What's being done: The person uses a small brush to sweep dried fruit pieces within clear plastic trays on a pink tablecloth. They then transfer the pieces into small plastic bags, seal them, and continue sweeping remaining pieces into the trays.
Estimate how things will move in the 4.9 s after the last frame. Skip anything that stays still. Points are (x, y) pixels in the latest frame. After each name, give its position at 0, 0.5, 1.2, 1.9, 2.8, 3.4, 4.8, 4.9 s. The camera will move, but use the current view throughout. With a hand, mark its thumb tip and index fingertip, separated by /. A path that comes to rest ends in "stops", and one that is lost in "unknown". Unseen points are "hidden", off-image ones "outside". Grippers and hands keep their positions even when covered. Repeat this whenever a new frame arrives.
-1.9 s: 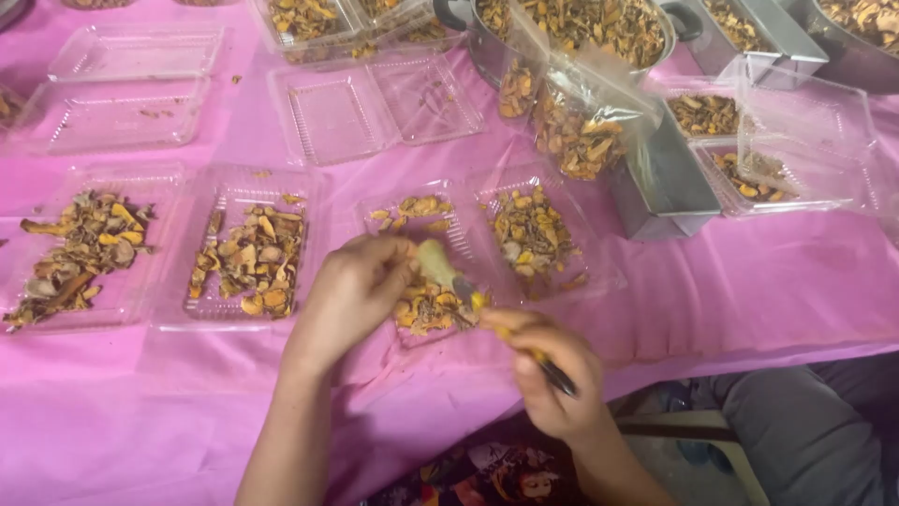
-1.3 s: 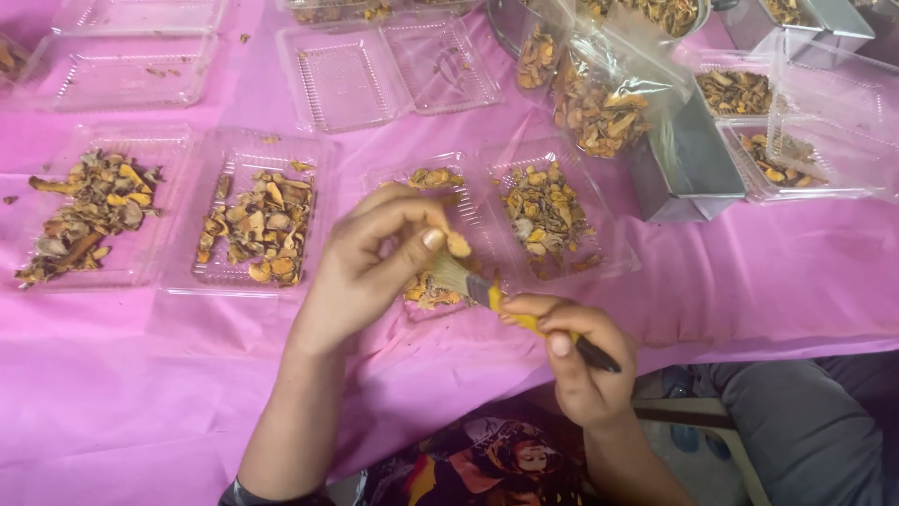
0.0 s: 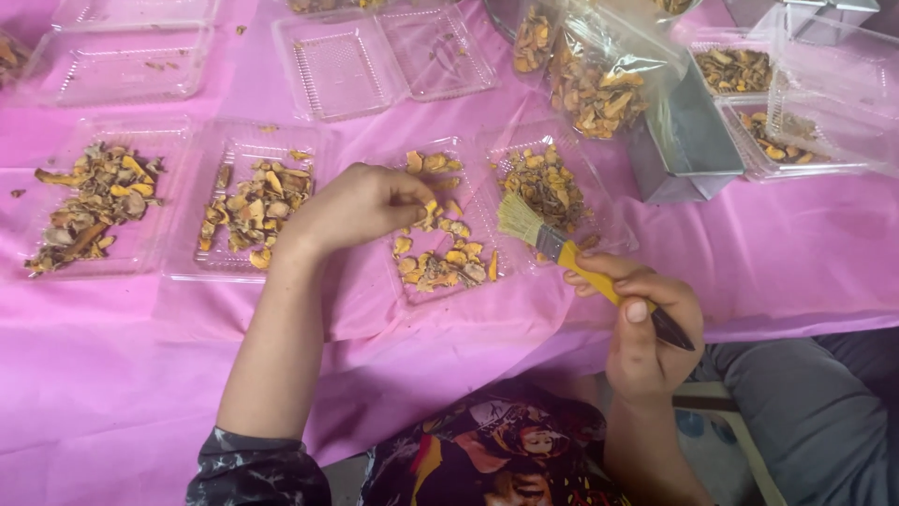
small paintbrush with yellow and black handle: (587, 268) (516, 271) (552, 258) (581, 259) (506, 250) (576, 250) (571, 261) (569, 259)
dried orange fruit piece: (430, 209) (445, 192) (415, 157) hidden hidden hidden hidden hidden
left hand: (423, 217)/(438, 208) (441, 197)/(454, 184) (418, 158)/(416, 148) (425, 220)/(416, 220) (442, 174)/(450, 163) (449, 201)/(444, 189) (438, 206)/(426, 198) (437, 206)/(426, 198)
right hand: (637, 305)/(619, 296) (556, 291)/(545, 284) (593, 279)/(578, 271) (634, 289)/(619, 281) (529, 261)/(519, 262) (632, 277)/(616, 271) (618, 284)/(603, 277) (618, 283)/(602, 277)

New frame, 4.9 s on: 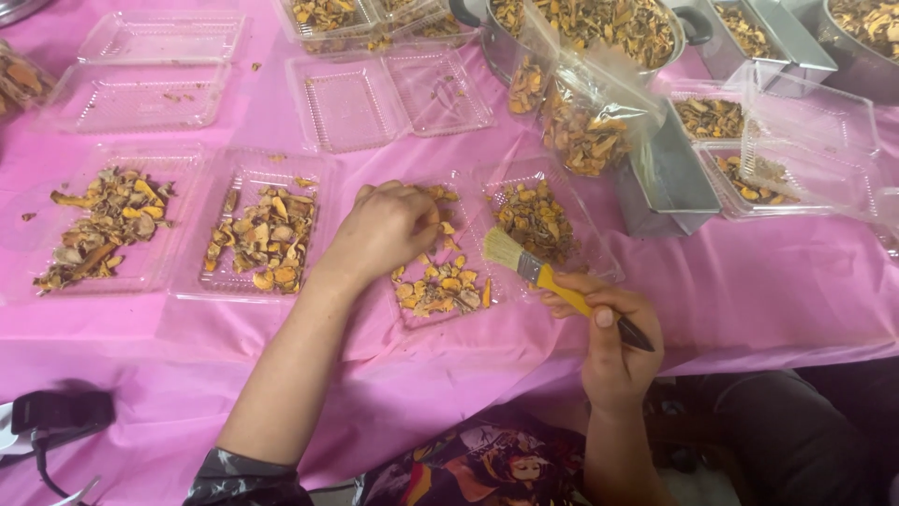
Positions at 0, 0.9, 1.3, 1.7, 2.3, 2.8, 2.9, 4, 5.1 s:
dried orange fruit piece: (447, 228) (448, 218) (458, 213) (457, 213) (458, 217) (460, 218) (460, 219) (453, 232) hidden
left hand: (437, 234)/(427, 226) (431, 219)/(429, 225) (449, 218)/(461, 197) (451, 220)/(463, 205) (452, 224)/(465, 206) (454, 224)/(465, 208) (451, 224)/(465, 209) (445, 232)/(460, 225) (406, 189)/(404, 193)
right hand: (607, 310)/(593, 304) (602, 313)/(589, 302) (602, 312)/(590, 301) (604, 312)/(588, 303) (611, 315)/(596, 298) (614, 314)/(599, 302) (617, 313)/(601, 304) (583, 329)/(570, 313) (602, 336)/(591, 319)

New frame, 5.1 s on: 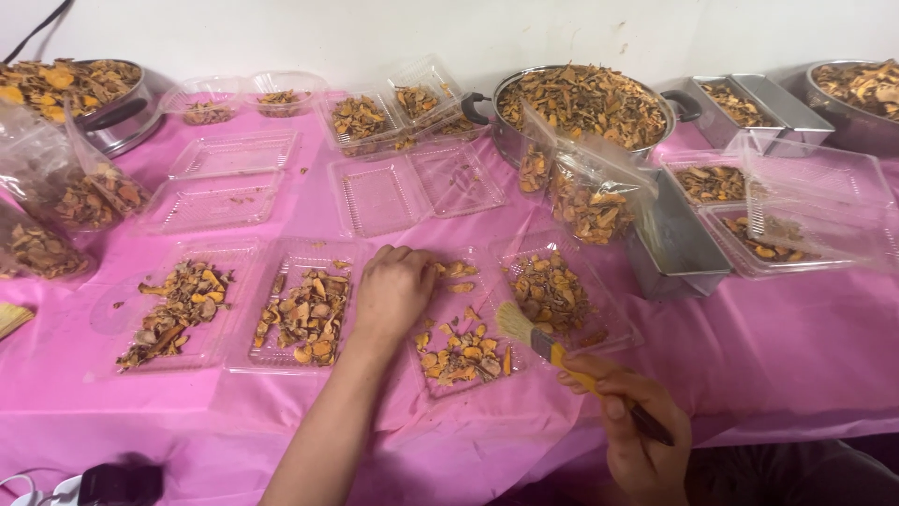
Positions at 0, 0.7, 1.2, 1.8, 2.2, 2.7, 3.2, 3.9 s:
small paintbrush with yellow and black handle: (573, 367) (601, 366) (523, 364) (521, 355) (565, 359) (574, 361) (563, 366) (526, 375)
left hand: (425, 268)/(424, 272) (433, 331)/(427, 327) (451, 316)/(451, 307) (457, 296)/(470, 276) (417, 274)/(413, 276) (417, 317)/(414, 333) (458, 306)/(466, 306) (458, 308)/(470, 299)
right hand: (610, 403)/(598, 386) (640, 394)/(626, 383) (547, 392)/(533, 383) (548, 395)/(534, 382) (600, 394)/(590, 377) (609, 395)/(600, 381) (609, 421)/(591, 400) (562, 427)/(549, 412)

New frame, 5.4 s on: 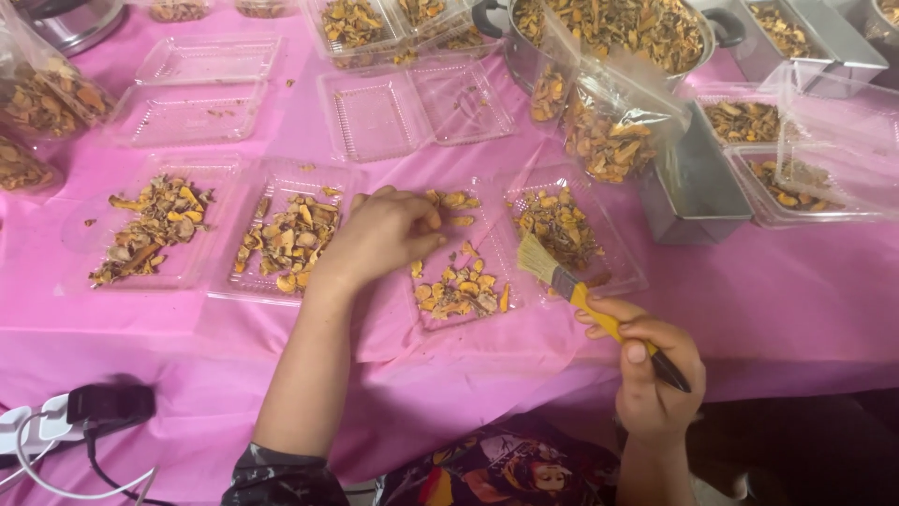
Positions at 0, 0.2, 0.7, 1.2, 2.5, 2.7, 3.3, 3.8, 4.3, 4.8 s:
small paintbrush with yellow and black handle: (596, 308) (586, 309) (575, 313) (592, 319) (586, 323) (585, 323) (592, 321) (524, 287) (518, 277) (579, 297)
dried orange fruit piece: (417, 268) (417, 268) (417, 268) (417, 268) (417, 268) (417, 268) (446, 238) (466, 217) (455, 214) hidden
left hand: (442, 242)/(428, 240) (439, 220)/(437, 207) unknown
right hand: (634, 349)/(624, 334) (621, 347)/(611, 333) (608, 350)/(598, 336) (623, 353)/(613, 338) (616, 354)/(607, 342) (614, 355)/(606, 344) (624, 353)/(616, 340) (560, 323)/(539, 311) (553, 326)/(540, 310) (612, 331)/(604, 319)

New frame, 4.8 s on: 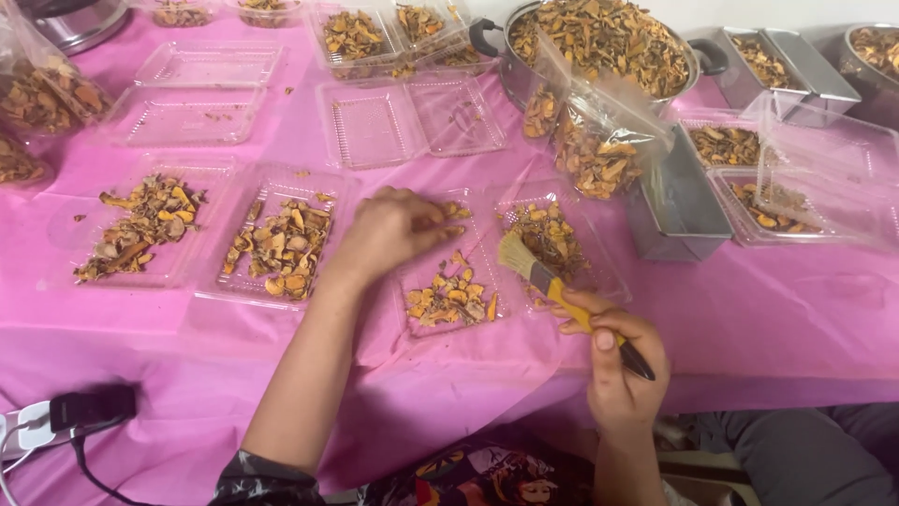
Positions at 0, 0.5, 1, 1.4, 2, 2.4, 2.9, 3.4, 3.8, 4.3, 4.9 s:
small paintbrush with yellow and black handle: (569, 302) (523, 300) (533, 305) (561, 309) (572, 312) (532, 314) (525, 311) (564, 313) (518, 310) (545, 308) (549, 315)
dried orange fruit piece: hidden hidden hidden hidden hidden hidden hidden hidden (451, 245) (429, 223) hidden
left hand: (447, 233)/(450, 229) (460, 248)/(479, 236) (463, 238)/(478, 227) (398, 211)/(411, 204) (439, 282)/(444, 282) (460, 257)/(467, 250) (450, 249)/(463, 237) (433, 279)/(432, 281) (446, 259)/(451, 253) (422, 222)/(421, 229) (405, 294)/(390, 294)
right hand: (600, 336)/(593, 324) (548, 338)/(539, 326) (565, 355)/(552, 340) (587, 342)/(579, 331) (601, 346)/(595, 334) (556, 347)/(548, 333) (555, 351)/(544, 338) (596, 351)/(588, 336) (551, 357)/(539, 342) (569, 350)/(559, 335) (581, 352)/(573, 339)

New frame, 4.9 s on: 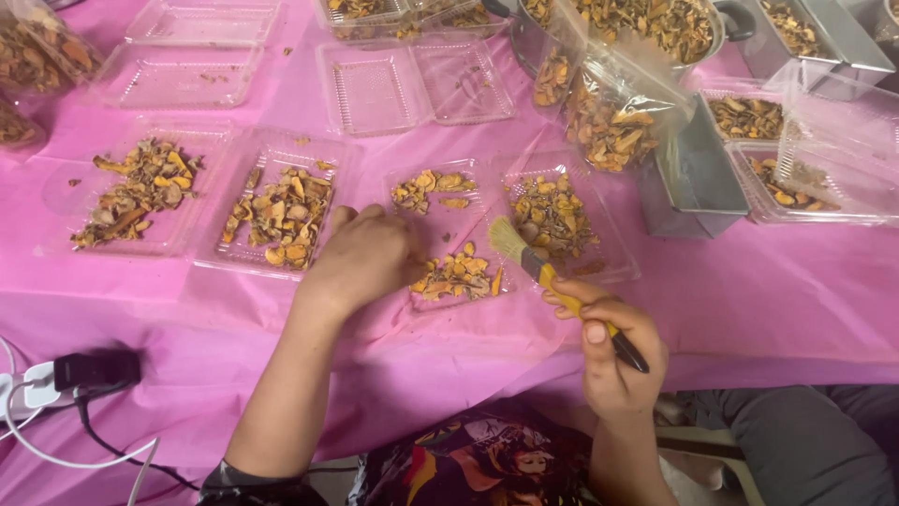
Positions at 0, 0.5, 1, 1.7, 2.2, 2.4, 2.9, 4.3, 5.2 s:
small paintbrush with yellow and black handle: (562, 290) (520, 293) (573, 287) (541, 294) (574, 288) (561, 294) (588, 291) (582, 275) (542, 278)
dried orange fruit piece: hidden (456, 219) (452, 232) (433, 207) hidden hidden hidden hidden hidden
dried orange fruit piece: hidden hidden hidden hidden hidden hidden hidden (467, 249) (481, 202)
left hand: (412, 266)/(396, 266) (447, 234)/(455, 208) (449, 232)/(450, 230) (430, 212)/(430, 208) (403, 176)/(408, 179) (402, 185)/(411, 171) (409, 266)/(405, 252) (466, 239)/(465, 227) (485, 198)/(492, 193)
right hand: (594, 328)/(585, 315) (556, 332)/(543, 316) (611, 333)/(598, 314) (573, 337)/(558, 320) (606, 334)/(595, 321) (597, 337)/(584, 322) (625, 332)/(615, 317) (615, 302)/(603, 300) (567, 301)/(560, 299)

